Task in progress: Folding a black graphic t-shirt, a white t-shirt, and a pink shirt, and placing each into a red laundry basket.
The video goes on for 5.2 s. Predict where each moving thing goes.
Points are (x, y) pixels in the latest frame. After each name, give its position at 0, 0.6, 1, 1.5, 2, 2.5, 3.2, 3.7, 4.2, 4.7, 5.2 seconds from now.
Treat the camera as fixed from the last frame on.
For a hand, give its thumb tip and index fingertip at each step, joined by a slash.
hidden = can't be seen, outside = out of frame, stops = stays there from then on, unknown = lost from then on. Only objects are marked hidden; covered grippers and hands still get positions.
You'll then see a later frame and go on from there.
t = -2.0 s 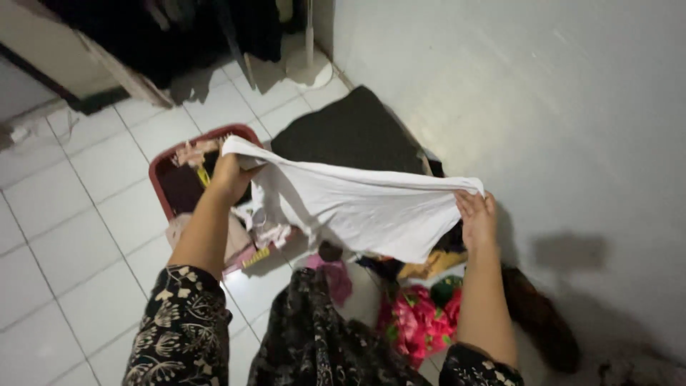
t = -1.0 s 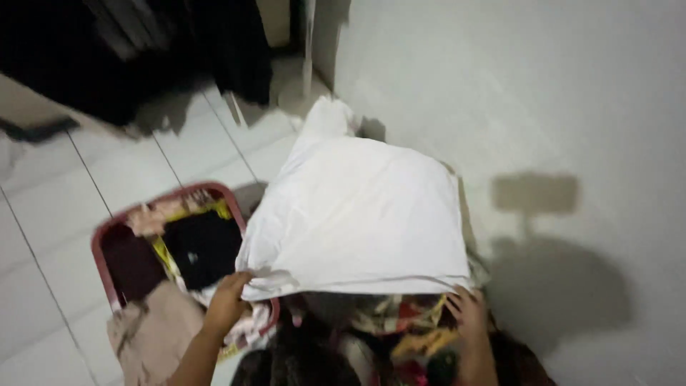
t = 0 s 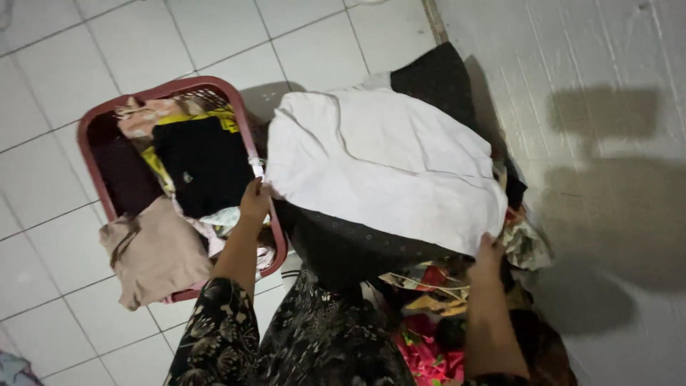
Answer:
white t-shirt: (384, 166) (370, 171) (367, 165) (370, 166) (383, 186) (361, 186) (355, 166) (370, 183) (364, 198) (366, 220) (361, 218)
left hand: (268, 182)/(261, 174) (249, 196)/(248, 198) (248, 204)/(249, 204) (246, 200)/(248, 200) (235, 204)/(225, 210) (236, 221)/(234, 218) (236, 188)/(264, 189) (288, 189)/(289, 175) (383, 154)/(392, 141) (336, 201)/(346, 187) (322, 237)/(331, 212)
right hand: (486, 233)/(495, 232) (488, 221)/(497, 218) (473, 219)/(479, 205) (475, 241)/(475, 241) (510, 255)/(521, 259) (417, 197)/(421, 192) (291, 215)/(276, 204) (362, 204)/(359, 185) (459, 211)/(458, 193) (501, 245)/(506, 235) (436, 225)/(443, 216)

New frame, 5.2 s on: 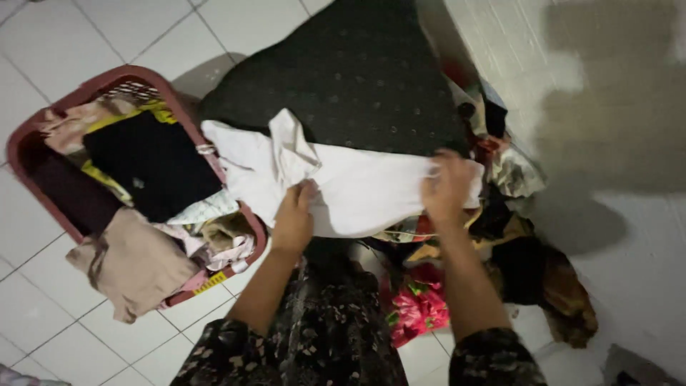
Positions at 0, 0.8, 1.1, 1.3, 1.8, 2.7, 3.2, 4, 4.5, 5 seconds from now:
white t-shirt: (341, 184) (313, 178) (300, 174) (306, 174) (322, 181) (351, 181) (361, 183) (329, 179) (321, 185) (315, 225)
left hand: (305, 214)/(308, 185) (224, 154)/(235, 157) (216, 141)/(214, 139) (209, 148)/(195, 141) (247, 176)/(230, 150) (418, 217)/(435, 189) (422, 218)/(423, 194) (359, 215)/(346, 193) (403, 233)/(408, 209) (327, 259)/(340, 244)
right hand: (424, 175)/(430, 162) (260, 247)/(246, 242) (259, 242)/(244, 234) (261, 197)/(260, 185) (352, 175)/(357, 154) (458, 184)/(460, 181) (457, 201)/(473, 186) (397, 182)/(398, 157) (394, 193)/(384, 180) (374, 209)/(379, 227)

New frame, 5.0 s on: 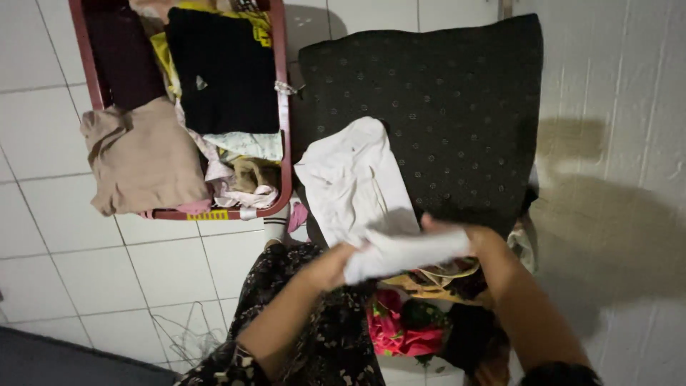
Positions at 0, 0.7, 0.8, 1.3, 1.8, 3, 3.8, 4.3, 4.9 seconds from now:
white t-shirt: (370, 209) (339, 155) (330, 155) (187, 128) (163, 23) (184, 101) stops
pink shirt: (297, 216) (297, 216) (297, 216) (297, 216) (297, 216) (297, 216) (319, 246) (363, 360) outside
left hand: (368, 247)/(380, 237) (290, 166)/(288, 162) (298, 170)/(297, 161) (179, 131)/(212, 117) (177, 143)/(202, 136) (310, 284)/(311, 280) (306, 268)/(305, 252) outside outside
right hand: (424, 220)/(413, 237) (384, 175)/(400, 165) (372, 181)/(387, 170) (187, 167)/(189, 137) (215, 110)/(212, 78) (332, 285)/(332, 278) (329, 251)/(336, 241) outside outside

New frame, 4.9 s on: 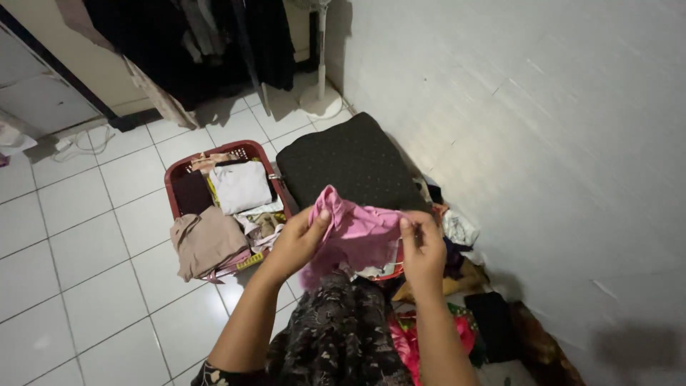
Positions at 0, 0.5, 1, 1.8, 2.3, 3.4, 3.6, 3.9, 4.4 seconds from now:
pink shirt: (356, 234) (331, 227) (374, 266) (379, 271) (394, 287) (417, 284) (414, 290) (406, 287) (417, 289)
left hand: (326, 214)/(333, 226) (302, 170)/(287, 156) (343, 220)/(343, 212) (370, 230)/(381, 229) (391, 245)/(398, 227) (411, 267)/(416, 252) (409, 251)/(414, 243) (406, 246)/(416, 243) (405, 299)/(419, 287)
right hand: (402, 223)/(406, 221) (374, 232)/(374, 238) (378, 244)/(387, 232) (403, 243)/(390, 234) (445, 258)/(414, 235) (435, 270)/(432, 244) (456, 265)/(457, 249) (448, 273)/(438, 264) (509, 252)/(470, 241)

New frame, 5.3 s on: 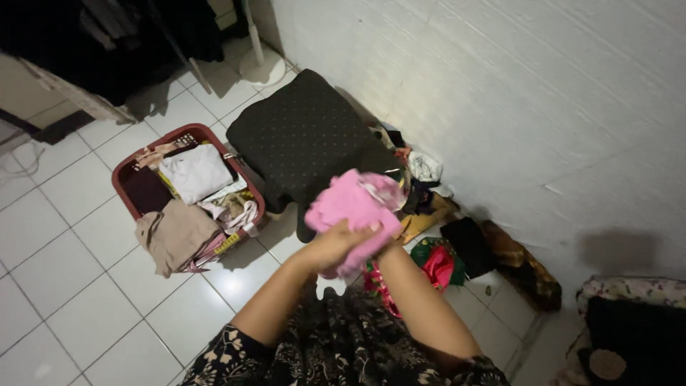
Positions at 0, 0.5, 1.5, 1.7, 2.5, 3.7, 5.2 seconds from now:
pink shirt: (354, 214) (350, 228) (344, 197) (324, 197) (363, 193) (324, 163) (307, 136)
left hand: (374, 224)/(368, 238) (317, 200)/(326, 201) (368, 234)/(325, 193) (360, 217)/(354, 198) (264, 179)/(266, 166) (247, 159)/(257, 154) (252, 144)/(250, 141)
right hand: (362, 204)/(341, 203) (366, 216)/(357, 207) (388, 190)/(376, 186) (385, 192)/(376, 198) (457, 179)/(455, 167) (399, 107)/(390, 113) (336, 180)/(350, 188)

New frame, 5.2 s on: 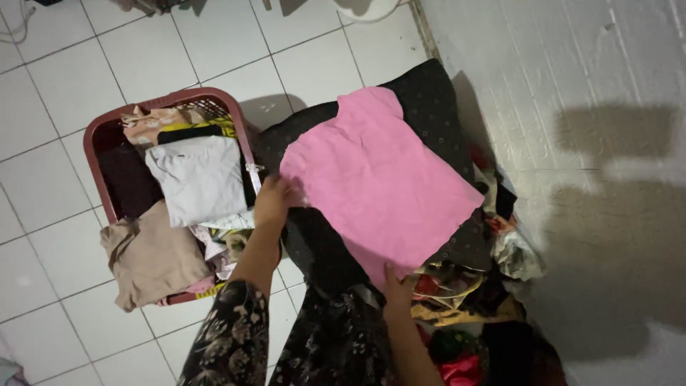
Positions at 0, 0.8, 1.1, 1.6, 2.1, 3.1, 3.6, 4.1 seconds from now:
pink shirt: (377, 184) (374, 199) (360, 197) (355, 200) (355, 193) (372, 206) (376, 220) (390, 214)
left hand: (289, 186)/(287, 179) (324, 200)/(310, 174) (344, 187)/(320, 149) (350, 189)/(323, 152) (345, 189)/(318, 148) (279, 241)/(262, 233) (287, 280)/(281, 278) (295, 218)/(289, 210)
right hand: (389, 264)/(403, 268) (416, 249)/(417, 256) (351, 138)/(358, 127) (329, 138)/(326, 108) (414, 151)/(414, 143) (428, 273)/(429, 278) (442, 300)/(445, 298) (477, 269)/(470, 261)

